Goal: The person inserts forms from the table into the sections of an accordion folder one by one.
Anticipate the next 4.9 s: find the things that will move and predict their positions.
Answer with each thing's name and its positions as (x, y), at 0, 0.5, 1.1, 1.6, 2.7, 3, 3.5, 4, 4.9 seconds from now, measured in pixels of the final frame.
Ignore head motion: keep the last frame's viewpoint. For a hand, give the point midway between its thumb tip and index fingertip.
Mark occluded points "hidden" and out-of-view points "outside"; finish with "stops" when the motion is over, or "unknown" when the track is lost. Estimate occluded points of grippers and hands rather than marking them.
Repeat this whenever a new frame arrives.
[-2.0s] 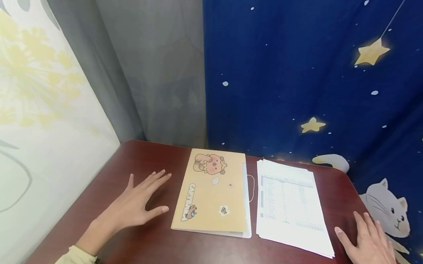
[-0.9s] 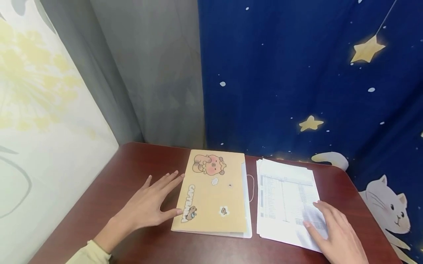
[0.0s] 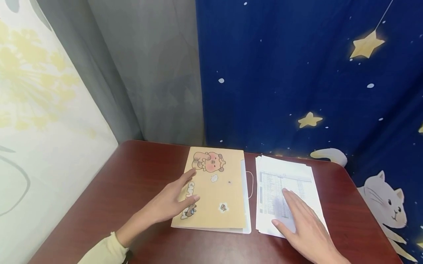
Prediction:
left hand: (193, 183) (206, 192) (221, 210) (227, 216) (226, 218) (227, 215) (228, 208) (221, 202) (217, 196)
right hand: (275, 207) (259, 205) (242, 209) (243, 209) (240, 214) stops

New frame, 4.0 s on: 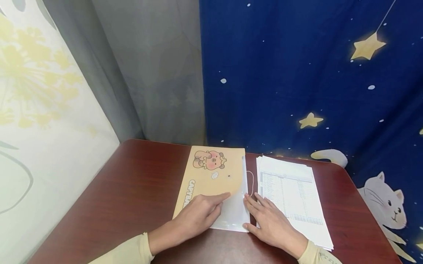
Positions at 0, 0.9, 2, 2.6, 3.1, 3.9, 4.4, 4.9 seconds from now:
left hand: (222, 200) (218, 193) (209, 191) (209, 188) (207, 186) (207, 185) stops
right hand: (240, 213) (241, 213) (242, 213) (263, 201) (304, 197) (322, 227) (318, 230) (318, 233)

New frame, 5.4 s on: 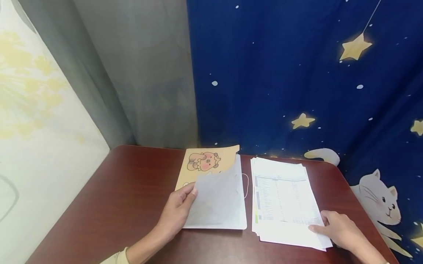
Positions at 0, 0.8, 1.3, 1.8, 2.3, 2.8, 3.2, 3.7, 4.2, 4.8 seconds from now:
white form with gray table: (287, 198) (288, 194) (289, 184) (284, 184) (271, 182) (262, 183) (255, 183) (249, 181) (246, 180) (237, 180)
right hand: (314, 230) (317, 218) (314, 211) (305, 209) (295, 209) (283, 208) (277, 206) (269, 203) (268, 199) (258, 198)

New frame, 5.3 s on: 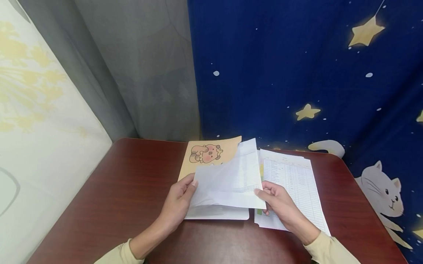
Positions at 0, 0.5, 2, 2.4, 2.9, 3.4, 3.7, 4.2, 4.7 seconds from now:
white form with gray table: (231, 176) (226, 177) (219, 179) (221, 179) (217, 181) (215, 183) stops
right hand: (251, 190) (242, 190) (231, 188) (234, 187) (229, 188) (227, 189) (225, 190) (229, 189) (252, 181)

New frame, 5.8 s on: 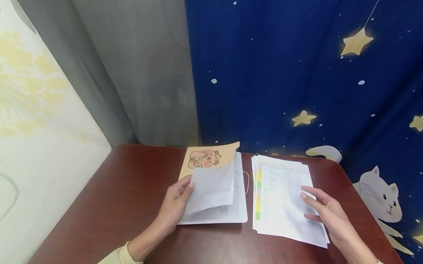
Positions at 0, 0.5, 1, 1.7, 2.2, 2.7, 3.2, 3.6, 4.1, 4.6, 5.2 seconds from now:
white form with green and yellow stripe: (285, 196) (285, 196) (285, 196) (285, 196) (285, 196) (284, 194) (286, 193) (288, 190) (289, 187) (288, 183) (281, 178)
right hand: (299, 192) (316, 196) (314, 205) (311, 208) (311, 208) (312, 207) (311, 207) (312, 203) (310, 202) (310, 199) (306, 194)

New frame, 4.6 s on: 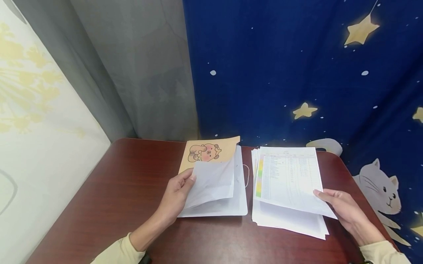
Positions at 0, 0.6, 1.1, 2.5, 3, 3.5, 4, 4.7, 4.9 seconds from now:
white form with gray table: (210, 181) (210, 181) (210, 181) (209, 181) (209, 181) (206, 183) (201, 185) hidden hidden
white form with green and yellow stripe: (289, 177) (283, 173) (272, 172) (265, 168) (258, 167) (251, 166) (246, 167) (239, 168) (236, 169)
right hand: (310, 193) (306, 187) (296, 185) (287, 180) (279, 177) (270, 175) (264, 174) (257, 175) (254, 175)

